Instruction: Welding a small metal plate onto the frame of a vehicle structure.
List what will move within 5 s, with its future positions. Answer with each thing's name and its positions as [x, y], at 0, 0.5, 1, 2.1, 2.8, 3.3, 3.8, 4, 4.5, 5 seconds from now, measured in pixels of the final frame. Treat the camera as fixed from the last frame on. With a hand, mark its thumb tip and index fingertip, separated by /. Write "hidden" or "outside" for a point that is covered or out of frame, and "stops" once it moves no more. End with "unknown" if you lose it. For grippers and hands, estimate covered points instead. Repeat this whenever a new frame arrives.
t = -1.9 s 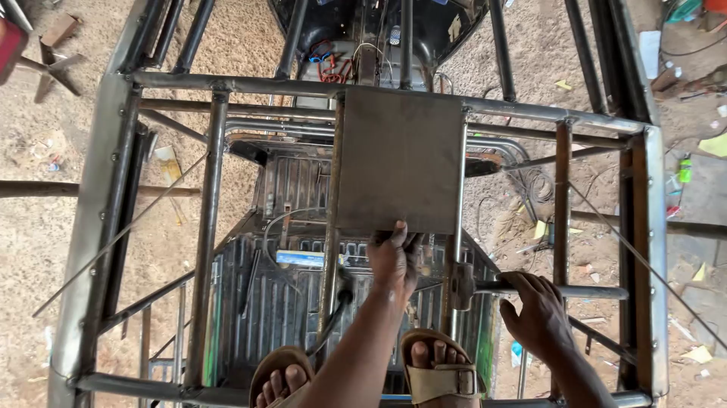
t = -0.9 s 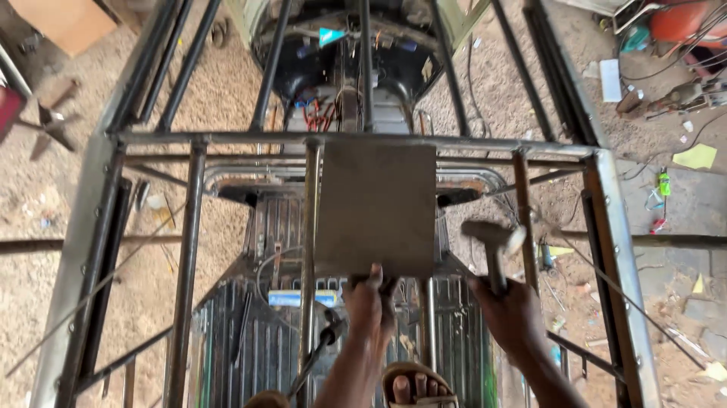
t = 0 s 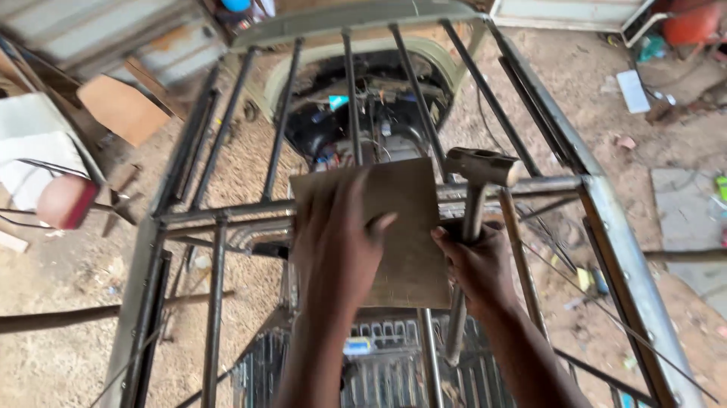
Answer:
square steel plate: [373, 236] [392, 266] [402, 263] [398, 257] [399, 256] [395, 252] [395, 252] [401, 255] [396, 259] [342, 244]
metal-handled hammer: [469, 240] [496, 255] [556, 187] [442, 236] [473, 234] [463, 264] [455, 261] [478, 253] [457, 248] hidden
left hand: [385, 215]/[357, 176] [416, 217]/[402, 196] [430, 218]/[419, 199] [435, 215]/[426, 197] [432, 216]/[423, 199] [429, 214]/[425, 204] [432, 214]/[426, 200] [435, 217]/[429, 200] [429, 220]/[420, 203] [401, 234]/[405, 228]
right hand: [437, 231]/[443, 244] [478, 256]/[482, 267] [549, 193]/[534, 199] [464, 217]/[447, 238] [465, 223]/[440, 229] [463, 247]/[455, 267] [483, 245]/[472, 255] [507, 238]/[488, 251] [488, 229]/[470, 239] [420, 234]/[420, 237]

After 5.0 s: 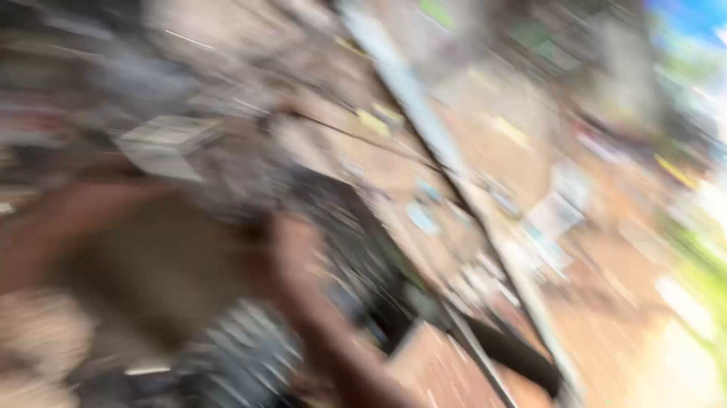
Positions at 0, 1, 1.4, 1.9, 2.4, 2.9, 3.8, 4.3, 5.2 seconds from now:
square steel plate: [165, 266] [245, 228] [225, 232] [227, 226] [220, 230] [218, 231] [232, 241] [244, 252] [224, 237]
metal-handled hammer: hidden hidden [368, 255] [357, 341] [404, 321] [392, 320] [333, 318] [391, 296] [375, 302]
left hand: [243, 204]/[245, 190] [290, 277]/[282, 243] [291, 264]/[261, 222] [290, 265]/[265, 223] [291, 273]/[264, 226] [290, 269]/[264, 226] [307, 282]/[271, 234] [303, 278]/[274, 238] [302, 273]/[269, 234]
right hand: [259, 220]/[263, 217] [316, 231]/[334, 230] [342, 252]/[347, 271] [353, 320]/[339, 344] [382, 314]/[359, 345] [356, 314]/[336, 335] [345, 314]/[333, 344] [381, 292]/[358, 326] [356, 306]/[343, 334]

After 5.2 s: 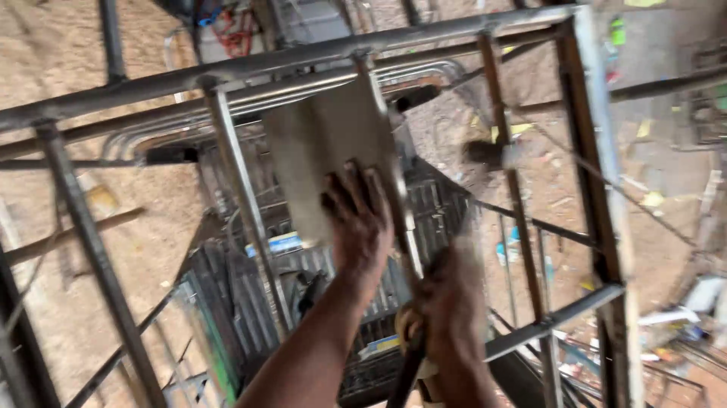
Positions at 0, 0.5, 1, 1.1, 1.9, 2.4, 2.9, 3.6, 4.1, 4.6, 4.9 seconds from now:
square steel plate: [333, 159] [333, 159] [344, 152] [348, 157] [345, 164] [350, 159] [340, 167] [337, 157] [339, 160] [332, 151] [313, 179]
metal-handled hammer: [449, 258] [424, 277] [429, 289] [470, 287] [415, 192] [507, 185] [463, 191] [436, 232] [436, 261] [435, 276] [448, 298]
left hand: [385, 214]/[372, 167] [376, 209]/[365, 163] [382, 204]/[370, 162] [385, 205]/[371, 163] [386, 222]/[376, 169] [390, 212]/[375, 167] [383, 218]/[372, 167] [387, 210]/[369, 164] [379, 206]/[368, 159] [377, 206]/[361, 160] [365, 216]/[348, 173]
right hand: [429, 256]/[409, 279] [434, 256]/[410, 284] [442, 275]/[425, 299] [453, 275]/[428, 305] [441, 170]/[418, 203] [465, 196]/[438, 216] [449, 195]/[434, 219] [458, 228]/[440, 248] [458, 241]/[445, 244] [452, 260]/[432, 275] [454, 258]/[444, 281]

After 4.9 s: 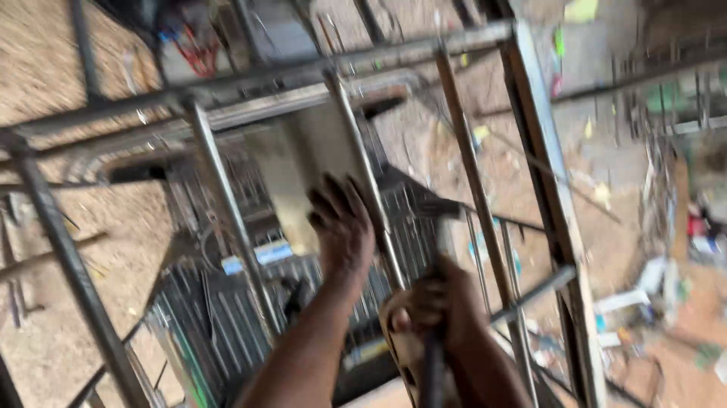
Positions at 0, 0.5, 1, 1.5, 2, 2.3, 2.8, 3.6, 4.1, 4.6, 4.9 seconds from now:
square steel plate: [311, 176] [287, 177] [239, 179] [109, 186] [417, 224] [453, 179] [427, 180] [423, 178] [427, 172] [426, 175] [429, 168]
metal-handled hammer: [437, 295] [422, 278] [393, 247] [319, 167] [576, 163] [644, 194] [580, 187] [502, 172] [534, 169] [551, 149] [528, 148]
left hand: [360, 214]/[346, 172] outside outside outside [471, 94]/[431, 77] [487, 97]/[466, 74] [466, 113]/[449, 84] [469, 111]/[437, 89] [467, 106]/[442, 83] [470, 107]/[442, 90] [470, 103]/[447, 95]
right hand: [444, 257]/[434, 278] [158, 343]/[178, 350] [133, 382]/[163, 385] [210, 215]/[253, 222] [516, 165]/[528, 196] [613, 180]/[613, 201] [581, 178]/[552, 192] [507, 149]/[493, 181] [553, 153]/[523, 165] [567, 121]/[556, 141] [523, 105]/[523, 129]

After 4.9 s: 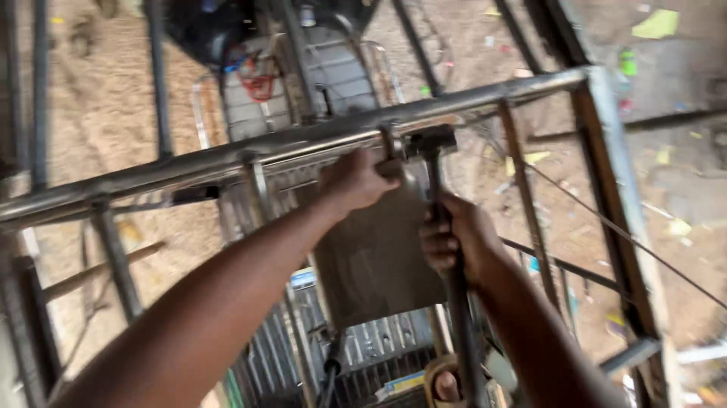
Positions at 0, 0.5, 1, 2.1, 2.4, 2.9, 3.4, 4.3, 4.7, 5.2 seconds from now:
square steel plate: [370, 243] [362, 233] [359, 233] [355, 211] [349, 206] [351, 202] [351, 203] [358, 211] [369, 209] [355, 212]
metal-handled hammer: [445, 232] [466, 246] [443, 258] [461, 335] [433, 336] [535, 338] [477, 343] [461, 302] [507, 273] [449, 298]
left hand: [401, 185]/[386, 174] [391, 173]/[379, 157] [388, 173]/[354, 137] [395, 257]/[387, 212] [397, 251]/[384, 208] [392, 266]/[388, 212] [388, 256]/[380, 207] [397, 255]/[386, 212] [402, 259]/[391, 213] [406, 254]/[384, 216]
right hand: [440, 192]/[438, 216] [443, 234]/[443, 242] [421, 242]/[429, 256] [459, 313]/[443, 335] [439, 320]/[420, 342] [543, 339]/[496, 350] [486, 314]/[469, 337] [461, 293]/[440, 320] [475, 272]/[462, 290] [451, 285]/[439, 317]

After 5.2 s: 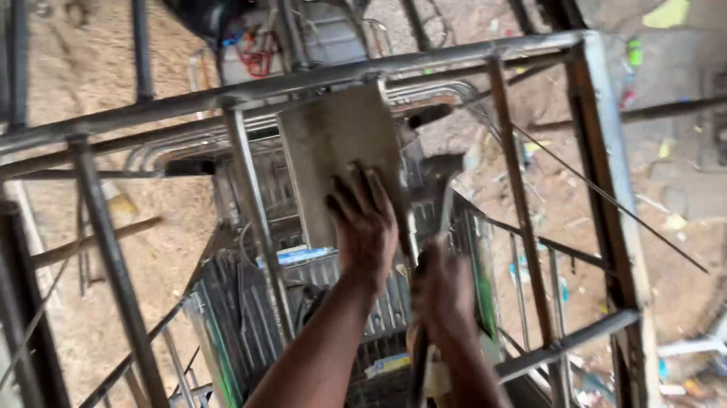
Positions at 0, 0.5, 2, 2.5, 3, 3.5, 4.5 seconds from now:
square steel plate: [342, 163] [348, 159] [341, 150] [349, 180] [352, 178] [354, 181] [345, 165]
metal-handled hammer: [435, 255] [421, 267] [430, 304] [446, 227] [482, 172] [469, 194] [420, 225]
left hand: [393, 209]/[371, 168] [386, 212]/[373, 164] [375, 194]/[357, 156] [387, 224]/[376, 174] [395, 222]/[379, 176] [394, 226]/[375, 176] [395, 208]/[379, 163]
right hand: [437, 241]/[424, 274] [432, 254]/[413, 287] [434, 284]/[416, 316] [447, 220]/[433, 244] [522, 149]/[485, 172] [523, 159]/[491, 180] [430, 211]/[419, 229]

